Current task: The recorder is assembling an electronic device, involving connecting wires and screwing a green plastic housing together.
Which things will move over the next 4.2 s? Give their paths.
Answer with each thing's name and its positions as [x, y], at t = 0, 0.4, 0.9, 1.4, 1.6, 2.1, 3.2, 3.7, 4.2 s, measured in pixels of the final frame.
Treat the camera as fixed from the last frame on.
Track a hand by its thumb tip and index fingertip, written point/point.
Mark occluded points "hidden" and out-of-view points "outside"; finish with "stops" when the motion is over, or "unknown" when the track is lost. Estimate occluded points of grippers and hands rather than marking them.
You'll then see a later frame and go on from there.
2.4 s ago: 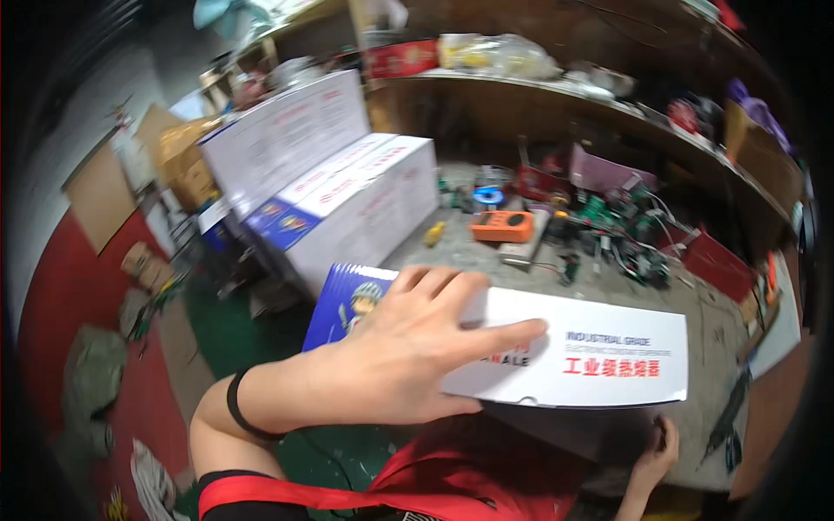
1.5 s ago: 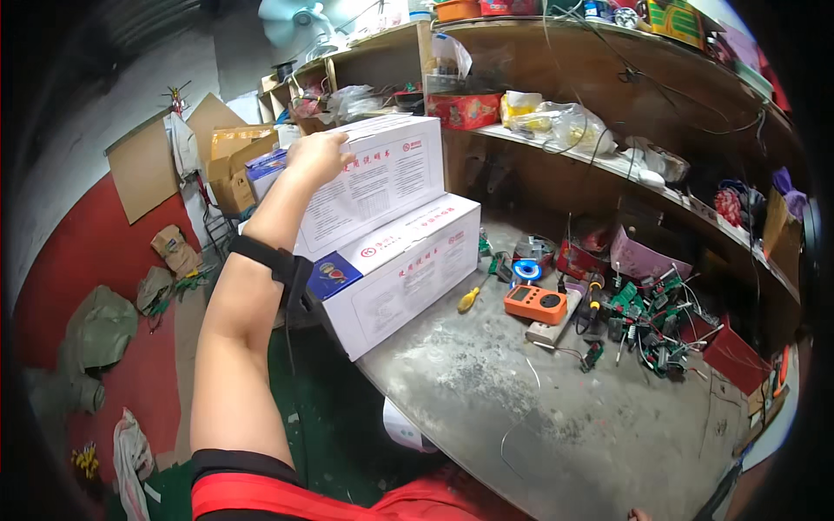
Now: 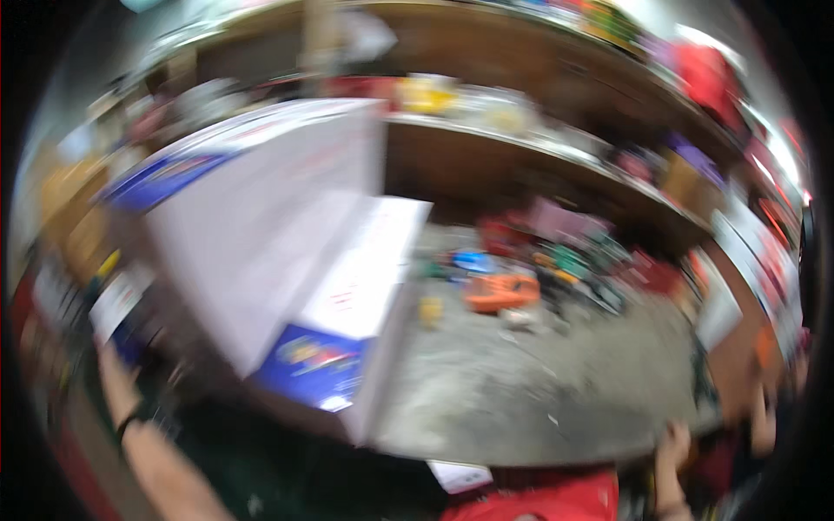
white and blue product carton: hidden hidden hidden [106, 489] outside [428, 505] [593, 415] [570, 401] [581, 401]
left hand: [134, 297]/[140, 295] [393, 191]/[401, 193] [244, 268]/[256, 267] unknown
right hand: [669, 434]/[668, 425] [655, 443]/[660, 430] [650, 434]/[651, 421] [623, 371]/[612, 361] [431, 452]/[396, 446] [584, 458]/[540, 408] [690, 387]/[672, 385] [679, 383]/[652, 417] [640, 417]/[634, 360]

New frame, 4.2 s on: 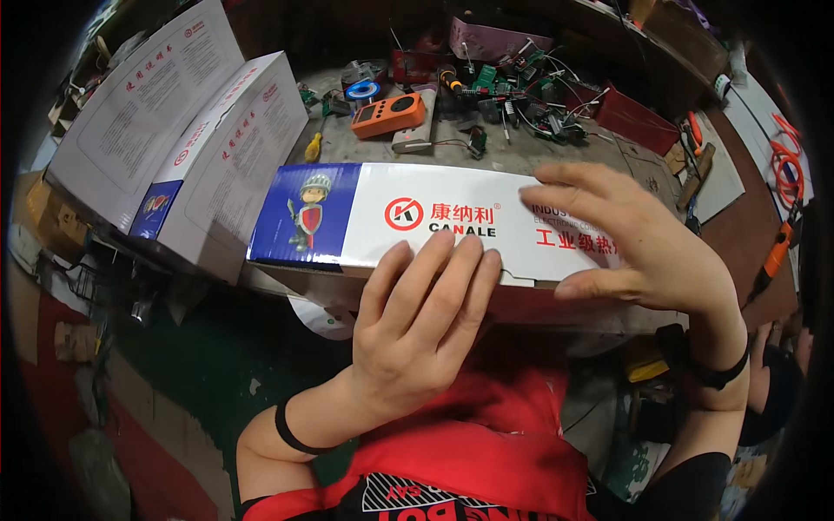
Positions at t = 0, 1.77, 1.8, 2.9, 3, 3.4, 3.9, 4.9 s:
white and blue product carton: [443, 241] [470, 212] [470, 212] [465, 223] [469, 219] [460, 213] [457, 203] [269, 111]
green metal case: hidden [469, 229] [469, 229] [469, 229] [469, 229] [469, 229] [436, 220] hidden
left hand: [465, 303]/[485, 263] [494, 303]/[489, 231] [494, 302]/[491, 231] [213, 188]/[229, 160] [213, 199]/[224, 178] [225, 255]/[255, 224] [358, 299]/[335, 215] [259, 237]/[157, 203]
right hand: [564, 285]/[547, 186] [513, 70]/[529, 95] [510, 70]/[528, 95] [688, 230]/[684, 211] [665, 252]/[661, 234] [688, 206]/[686, 187] [553, 301]/[515, 188] [780, 266]/[795, 204]

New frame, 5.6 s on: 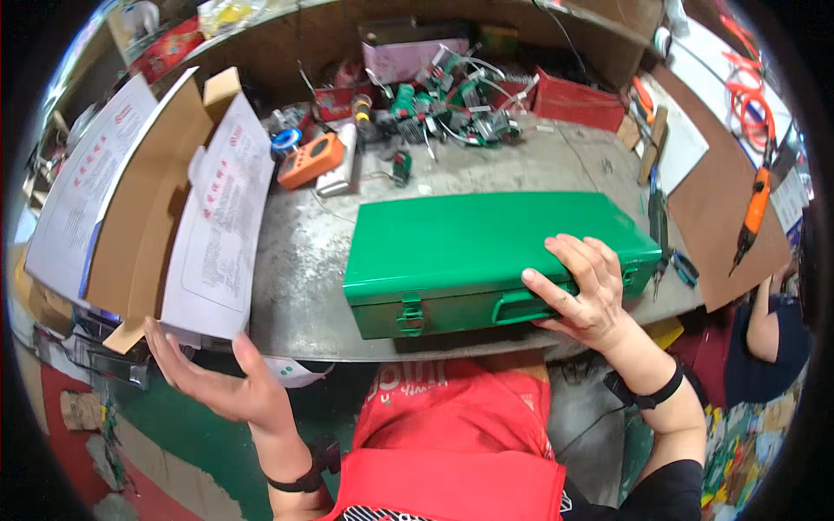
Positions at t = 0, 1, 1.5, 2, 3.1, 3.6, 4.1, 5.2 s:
green metal case: [495, 260] [490, 283] [493, 281] [479, 240] [470, 254] [483, 256] [485, 253] [492, 257]
green pipe welder with cord: hidden hidden hidden [483, 280] [501, 296] [530, 283] [658, 208] [695, 227]
large clear plastic bag: hidden hidden hidden [503, 273] [513, 279] [543, 265] [657, 209] [681, 231]
small bag of metal sockets: hidden hidden hidden [433, 288] [433, 288] hidden hidden [486, 354]
left hand: [218, 330]/[152, 327] [379, 356]/[352, 277] [375, 330]/[306, 257] [322, 176]/[303, 142] [343, 189]/[346, 178] [358, 183]/[364, 174] [379, 237]/[363, 213] [430, 283]/[400, 243]
right hand: [539, 314]/[522, 276] [602, 325]/[606, 318] [656, 323]/[654, 301] [622, 267]/[629, 232] [537, 285]/[523, 262] [493, 276]/[481, 266] [736, 121]/[725, 105] unknown

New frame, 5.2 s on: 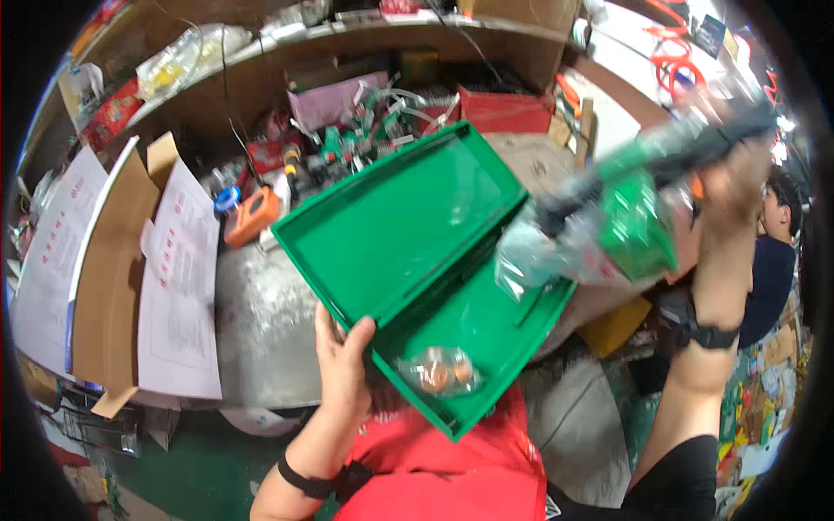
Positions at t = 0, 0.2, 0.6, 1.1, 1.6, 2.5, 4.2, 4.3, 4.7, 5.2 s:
green metal case: [430, 280] [410, 252] [450, 194] [470, 161] [468, 171] stops
green pipe welder with cord: [625, 208] [663, 256] [690, 292] [639, 303] [486, 323] [523, 351] [397, 368] [394, 370] [371, 353] [391, 361]
large clear plastic bag: [612, 215] [644, 257] [663, 283] [619, 301] [509, 316] [495, 335] [464, 170] stops
small bag of metal sockets: [440, 373] [415, 351] [416, 248] [466, 181] [477, 187] stops
dark green electric screwdriver: [585, 209] [585, 209] [585, 209] [585, 209] [585, 209] [585, 209] [613, 208] [615, 202] [614, 183] [610, 192]
left hand: [369, 319]/[338, 286] [342, 281]/[313, 255] [368, 174]/[344, 160] [389, 158]/[364, 126] [410, 360]/[423, 280] [379, 323]/[419, 263] [353, 393]/[339, 319] [352, 396]/[338, 324] [381, 354]/[387, 312] [438, 338]/[435, 313]
right hand: [692, 55]/[681, 47] [754, 162]/[746, 143] [780, 242]/[774, 247] [731, 226]/[725, 240] [598, 231]/[573, 224] [594, 333]/[585, 278] [615, 203]/[614, 191] [622, 200]/[617, 191] [621, 187]/[579, 162] [662, 190]/[592, 159]

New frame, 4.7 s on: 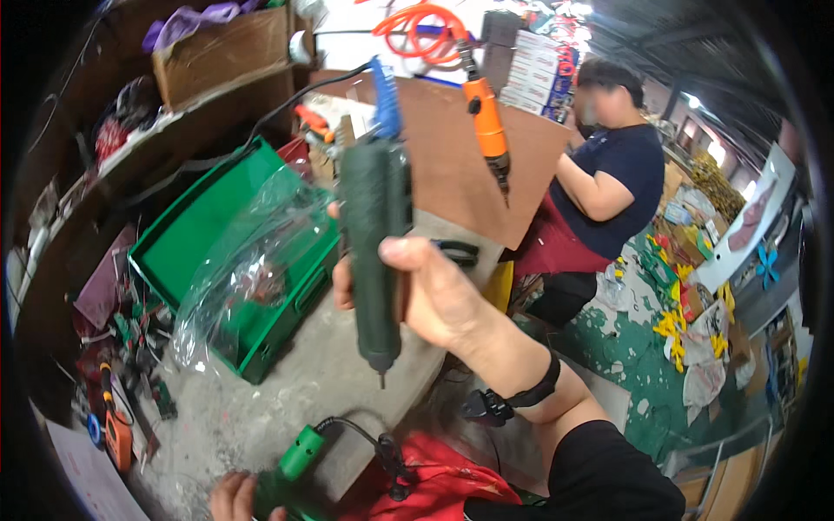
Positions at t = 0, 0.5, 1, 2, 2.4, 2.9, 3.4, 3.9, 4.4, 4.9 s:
green pipe welder with cord: [280, 488] [293, 482] [285, 486] [285, 487] [279, 488] [294, 481] [298, 471] [294, 464] [285, 468] [284, 466]
dark green electric screwdriver: [375, 247] [261, 383] [183, 474] [225, 464] [234, 464] [216, 464] outside outside outside outside
left hand: [276, 506]/[252, 476] [315, 460]/[296, 442] [324, 459]/[303, 444] [324, 457]/[304, 449] [343, 491]/[311, 459] [357, 518]/[331, 484] [351, 506]/[335, 483] [356, 499]/[324, 472] [344, 506]/[303, 465] [338, 498]/[299, 464]
right hand: [388, 246]/[334, 224] [443, 235]/[322, 244] [263, 387]/[241, 366] [267, 474]/[269, 400] [305, 477]/[276, 403] [255, 422]/[192, 367] [155, 489]/[170, 439] [179, 493]/[150, 439] outside outside

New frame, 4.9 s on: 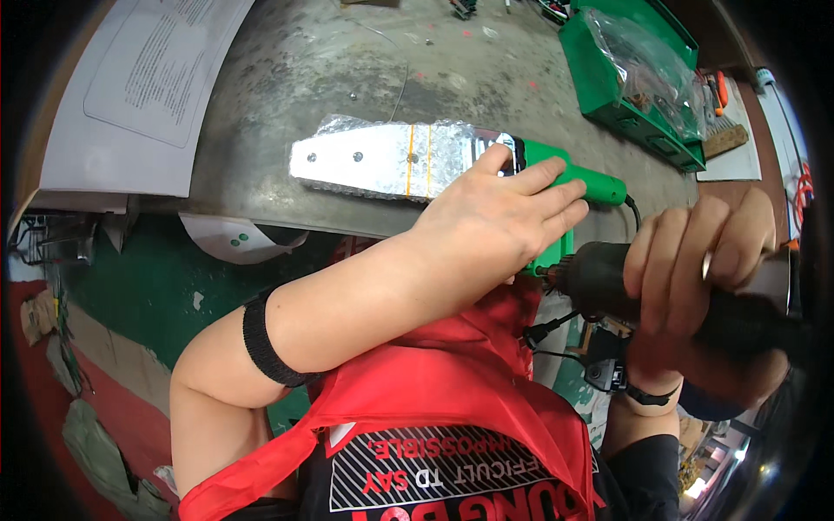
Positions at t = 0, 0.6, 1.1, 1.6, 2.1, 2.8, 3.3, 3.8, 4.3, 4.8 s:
green pipe welder with cord: [537, 182] [537, 187] [543, 185] [514, 202] [522, 200] [517, 203] [517, 199] [518, 200] [507, 199] [486, 206]
dark green electric screwdriver: [678, 300] [687, 296] [726, 220] [649, 200] [650, 206] [662, 215] [656, 241] [654, 241] [720, 254] [705, 201]
left hand: [510, 262]/[580, 205] [541, 282]/[578, 212] [524, 265]/[541, 160] [478, 232]/[475, 157] [489, 234]/[481, 160] [482, 234]/[479, 153] [486, 234]/[489, 147] [488, 236]/[491, 148] [476, 231]/[489, 142] [441, 233]/[463, 147]
right hand: [773, 402]/[753, 266] [750, 356]/[746, 291] [784, 236]/[762, 175] [697, 192]/[675, 172] [700, 193]/[677, 175] [713, 206]/[692, 184] [711, 232]/[690, 210] [711, 231]/[689, 211] [742, 231]/[724, 223] [680, 201]/[690, 188]

